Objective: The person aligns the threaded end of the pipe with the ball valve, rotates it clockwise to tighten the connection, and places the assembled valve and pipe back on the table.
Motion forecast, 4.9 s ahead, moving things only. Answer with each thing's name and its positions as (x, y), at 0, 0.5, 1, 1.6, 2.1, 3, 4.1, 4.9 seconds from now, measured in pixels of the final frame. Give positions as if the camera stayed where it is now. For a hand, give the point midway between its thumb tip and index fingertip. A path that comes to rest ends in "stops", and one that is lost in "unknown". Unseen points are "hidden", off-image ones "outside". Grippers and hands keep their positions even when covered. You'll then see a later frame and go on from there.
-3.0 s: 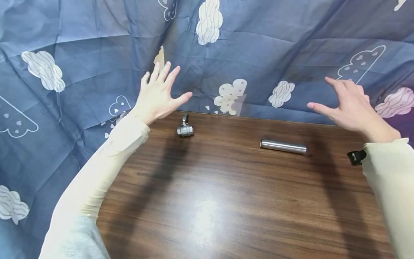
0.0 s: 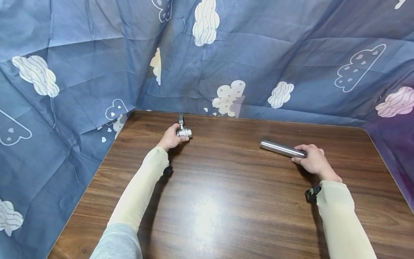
metal ball valve with lever handle: (184, 132) (184, 133) (184, 133) (183, 135) (180, 127) (200, 132) (210, 134) (214, 134)
threaded steel pipe: (283, 150) (283, 150) (283, 148) (285, 146) (287, 142) (275, 138) (266, 140) (259, 140)
left hand: (192, 134) (191, 135) (191, 135) (191, 136) (188, 128) (209, 134) (219, 135) (222, 136)
right hand: (299, 154) (299, 155) (299, 152) (301, 150) (302, 146) (295, 141) (287, 142) (280, 142)

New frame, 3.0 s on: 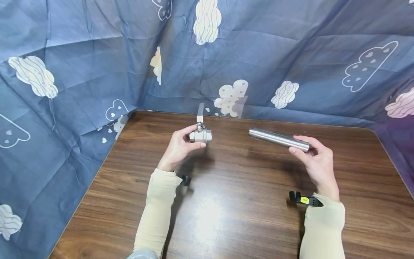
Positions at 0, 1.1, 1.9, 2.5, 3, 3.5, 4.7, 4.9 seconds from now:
metal ball valve with lever handle: (201, 134) (212, 136) (216, 136) stops
threaded steel pipe: (279, 140) (270, 142) (263, 142) (259, 143) stops
left hand: (210, 135) (221, 137) (224, 138) stops
right hand: (300, 143) (292, 144) (284, 144) (280, 144) stops

